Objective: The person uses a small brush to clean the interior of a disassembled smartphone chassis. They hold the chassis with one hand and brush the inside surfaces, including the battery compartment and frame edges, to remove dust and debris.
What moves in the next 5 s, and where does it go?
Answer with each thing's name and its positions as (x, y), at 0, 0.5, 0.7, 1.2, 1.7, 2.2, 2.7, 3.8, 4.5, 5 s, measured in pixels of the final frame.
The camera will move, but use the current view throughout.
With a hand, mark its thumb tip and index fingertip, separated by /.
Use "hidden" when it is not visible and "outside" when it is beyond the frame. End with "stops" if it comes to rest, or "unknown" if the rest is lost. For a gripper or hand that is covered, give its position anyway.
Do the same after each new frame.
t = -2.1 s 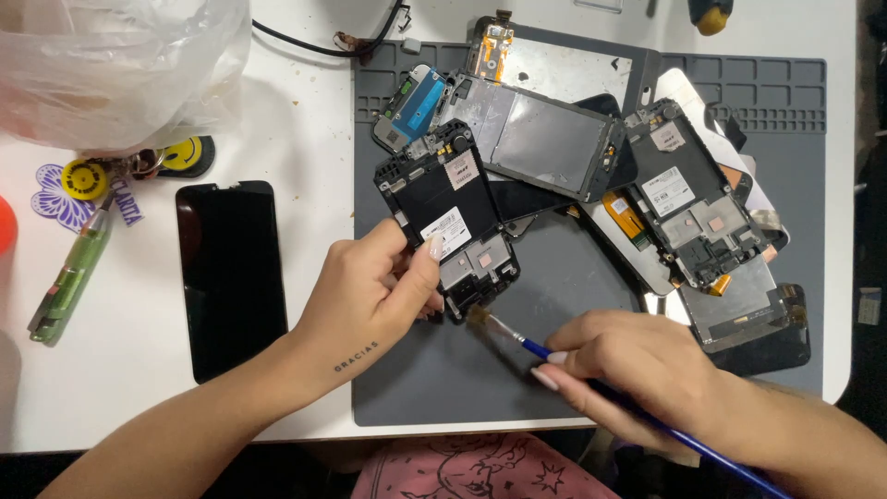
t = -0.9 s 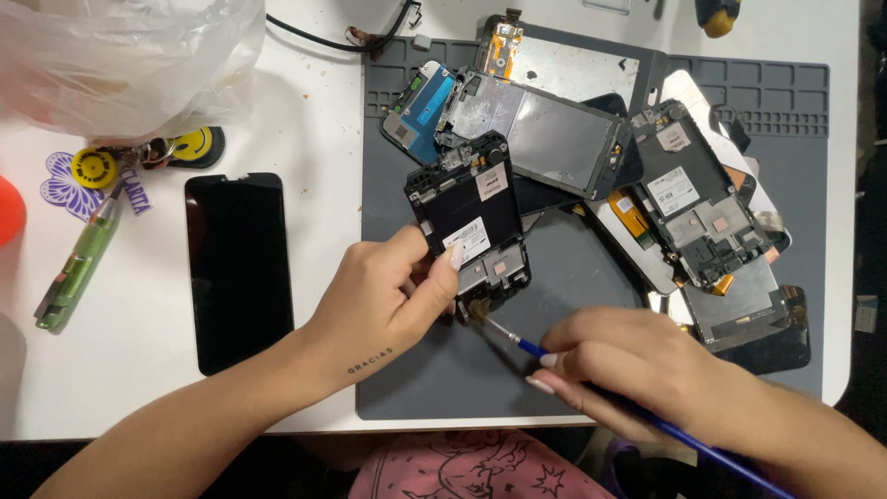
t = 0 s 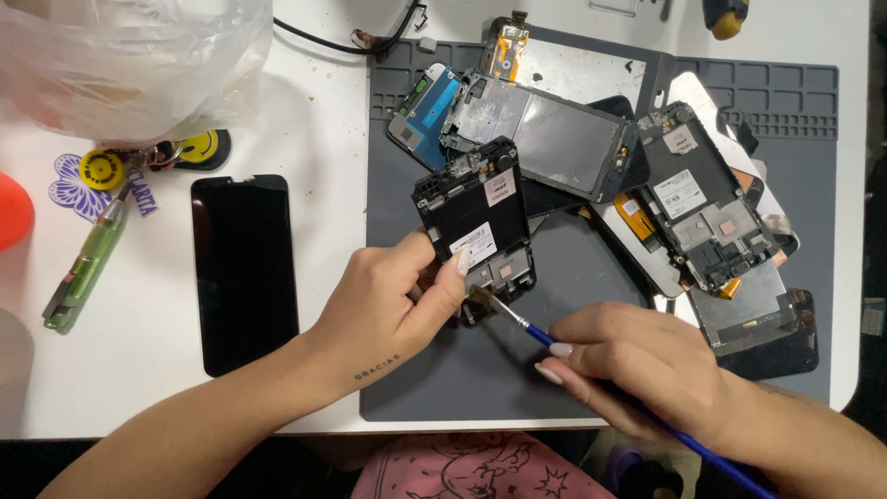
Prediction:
small blue-handled brush: (621, 394) (619, 394) (602, 392) (606, 404) (609, 406) (609, 410) (627, 392) (671, 387) (665, 379) (676, 369)
left hand: (460, 267)/(425, 293) (460, 267)/(437, 287) (462, 266)/(435, 291) (460, 267)/(442, 288) (459, 271)/(439, 289) (458, 264)/(446, 279) (457, 257)/(454, 269) (457, 260)/(448, 275) (460, 270)/(441, 288) (460, 271)/(446, 288)
right hand: (549, 370)/(570, 361) (555, 363)/(577, 359) (548, 377)/(567, 368) (541, 389)/(567, 380) (550, 381)/(576, 380) (551, 393)/(587, 393) (573, 363)/(615, 377) (592, 348)/(613, 346) (598, 338)/(621, 344) (609, 321)/(629, 329)

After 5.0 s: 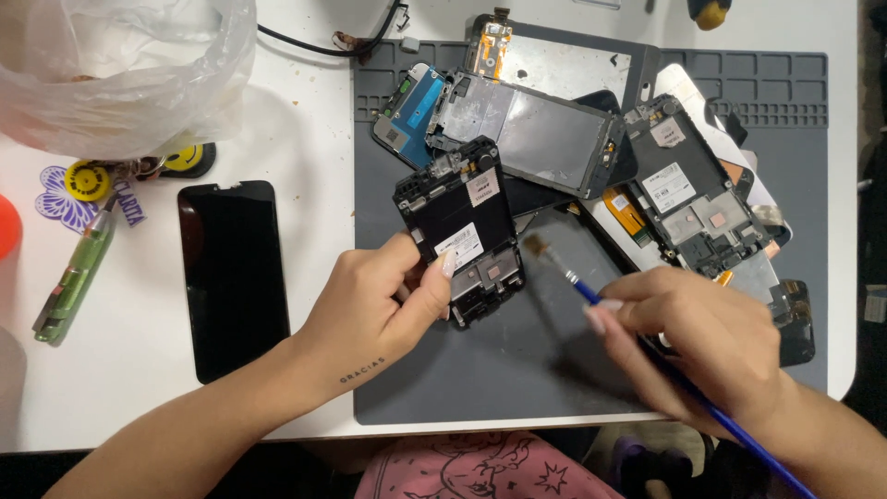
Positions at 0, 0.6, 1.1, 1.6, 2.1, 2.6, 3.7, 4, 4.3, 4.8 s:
black smartphone chassis: (459, 231) (459, 233) (473, 254) (490, 292) (490, 301) (502, 306) (492, 327) (472, 342) (469, 337) (469, 335)
small blue-handled brush: (663, 363) (643, 390) (648, 393) (649, 404) (647, 410) (647, 410) (693, 384) (695, 377) (697, 368) (700, 379)
left hand: (446, 271)/(433, 288) (450, 272)/(429, 293) (457, 283)/(436, 301) (466, 301)/(442, 325) (472, 295)/(430, 332) (501, 400)/(487, 303) (484, 336)/(434, 347) (465, 336)/(423, 357) (460, 332)/(421, 352) (458, 332)/(425, 352)
right hand: (594, 317)/(614, 324) (570, 358)/(589, 355) (569, 361)/(596, 360) (566, 391)/(592, 387) (557, 391)/(588, 388) (561, 384)/(573, 380) (612, 333)/(640, 345) (597, 344)/(624, 338) (604, 343)/(652, 355) (596, 344)/(632, 351)

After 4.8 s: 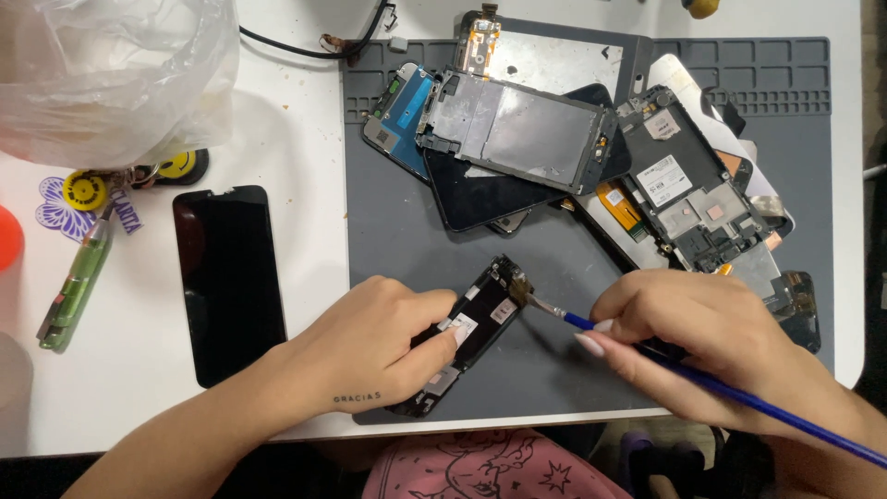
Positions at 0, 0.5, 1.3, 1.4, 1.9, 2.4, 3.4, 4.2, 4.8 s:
small blue-handled brush: (696, 377) (694, 384) (707, 381) (705, 382) (706, 374) (691, 400) (659, 392) (654, 389) (657, 398)
left hand: (453, 333)/(420, 353) (452, 334)/(418, 354) (450, 335)/(418, 353) (450, 336)/(418, 354) (452, 329)/(416, 350) (457, 324)/(400, 338) (463, 314)/(415, 338) (462, 314)/(417, 338) (464, 307)/(414, 338)
right hand: (590, 343)/(627, 349) (590, 349)/(624, 356) (603, 337)/(642, 349) (600, 347)/(632, 357) (603, 343)/(628, 354) (598, 360)/(627, 365) (565, 344)/(586, 347) (554, 368)/(571, 356) (553, 374)/(566, 364)

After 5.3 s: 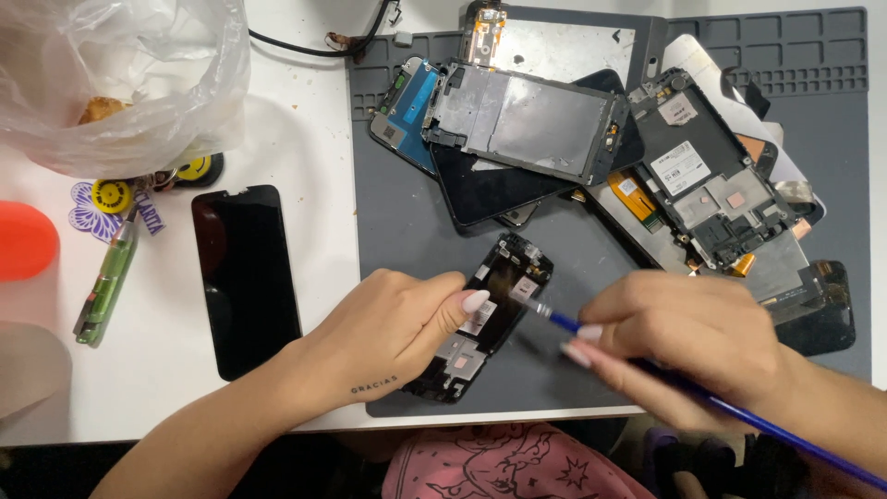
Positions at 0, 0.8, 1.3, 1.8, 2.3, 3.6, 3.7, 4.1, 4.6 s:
black smartphone chassis: (480, 317) (479, 319) (479, 318) (479, 320) (481, 319) (487, 299) (486, 298) (485, 284) (487, 284)
small blue-handled brush: (686, 390) (678, 402) (688, 390) (681, 383) (691, 384) (664, 376) (638, 411) (665, 398) (649, 435)
left hand: (473, 297)/(428, 332) (472, 297)/(435, 330) (471, 299)/(432, 329) (471, 301)/(432, 330) (472, 300)/(431, 327) (464, 302)/(431, 326) (461, 299)/(432, 324) (447, 299)/(417, 321) (446, 308)/(417, 326)
right hand: (570, 352)/(599, 347) (568, 380)/(589, 368) (583, 357)/(609, 356) (580, 349)/(604, 347) (590, 347)/(617, 349) (597, 341)/(617, 343) (571, 395)/(597, 384) (591, 373)/(623, 370) (571, 422)/(611, 419)

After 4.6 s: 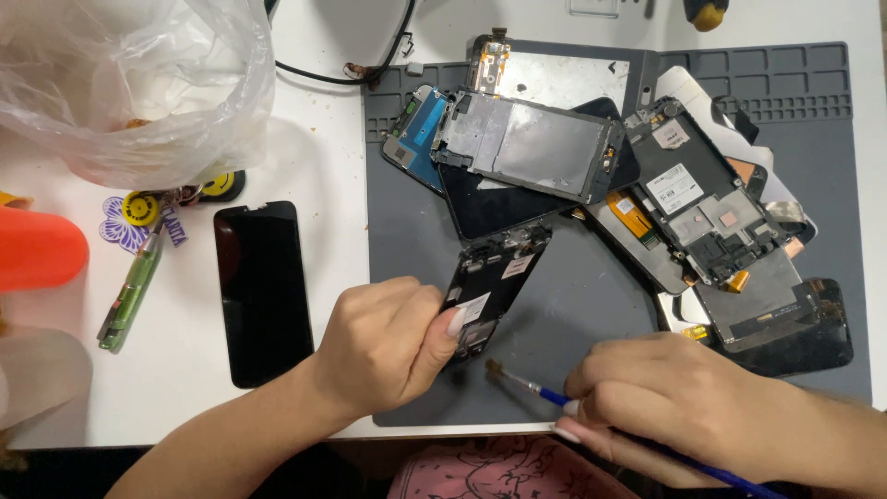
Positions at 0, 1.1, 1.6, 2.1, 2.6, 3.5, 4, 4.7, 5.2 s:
black smartphone chassis: (488, 295) (462, 278) (496, 273) (530, 341) (531, 349) (530, 362) (518, 359) (518, 338) (511, 332)
small blue-handled brush: (640, 439) (709, 367) (745, 342) (761, 315) (754, 336) (746, 418) (739, 356) (682, 318) (619, 334)
left hand: (450, 317)/(421, 335) (432, 278)/(402, 320) (484, 325)/(438, 312) (517, 383)/(497, 286) (449, 365)/(529, 293) (490, 327)/(506, 277) (481, 307)/(464, 310) (459, 381)/(465, 268) (460, 368)/(451, 276)
right hand: (567, 426)/(605, 425) (612, 328)/(585, 269) (673, 298)/(646, 277) (699, 270)/(672, 255) (671, 300)/(641, 288) (619, 399)/(595, 381) (615, 327)/(626, 320) (593, 318)/(575, 299) (544, 317)/(550, 314)

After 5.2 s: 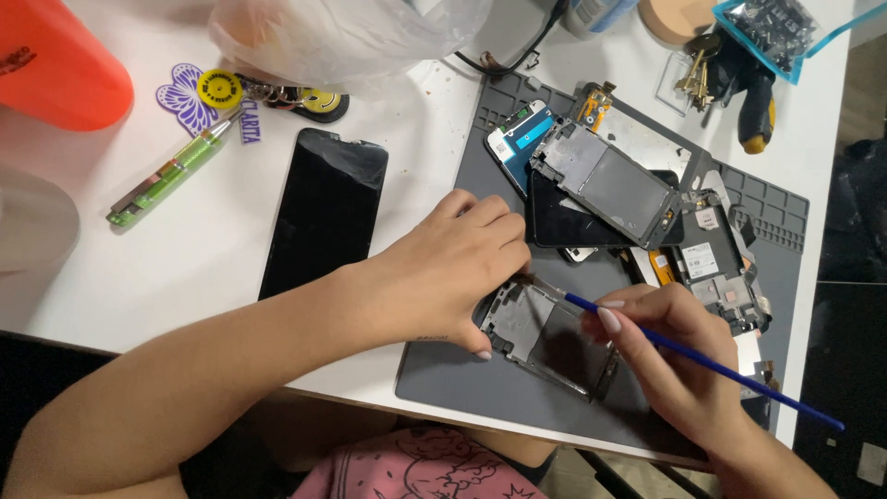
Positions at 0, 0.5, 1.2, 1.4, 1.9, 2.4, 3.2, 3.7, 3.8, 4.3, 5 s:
black smartphone chassis: (546, 337) (545, 335) (545, 329) (545, 328) (548, 327) (551, 330) (563, 311) (561, 306) (560, 305) (562, 299) (560, 297)
small blue-handled brush: (682, 352) (675, 353) (662, 390) (661, 386) (648, 382) (655, 387) (657, 391) (644, 393) (634, 388) (625, 386) (639, 383)
left hand: (482, 359)/(506, 272) (484, 358)/(507, 267) (481, 350)/(512, 270) (485, 351)/(513, 273) (487, 354)/(508, 275) (487, 353)/(504, 277) (513, 358)/(496, 283) (509, 336)/(490, 296) (509, 328)/(488, 298) (471, 284)/(485, 305) (468, 287)/(483, 307)
right hand: (613, 325)/(614, 325) (611, 332)/(616, 332) (586, 379)/(590, 378) (582, 373)/(589, 370) (582, 371)/(582, 377) (595, 368)/(611, 388) (618, 372)/(634, 388) (616, 372)/(635, 402) (606, 372)/(628, 394) (605, 376)/(631, 397) (613, 368)/(634, 399)

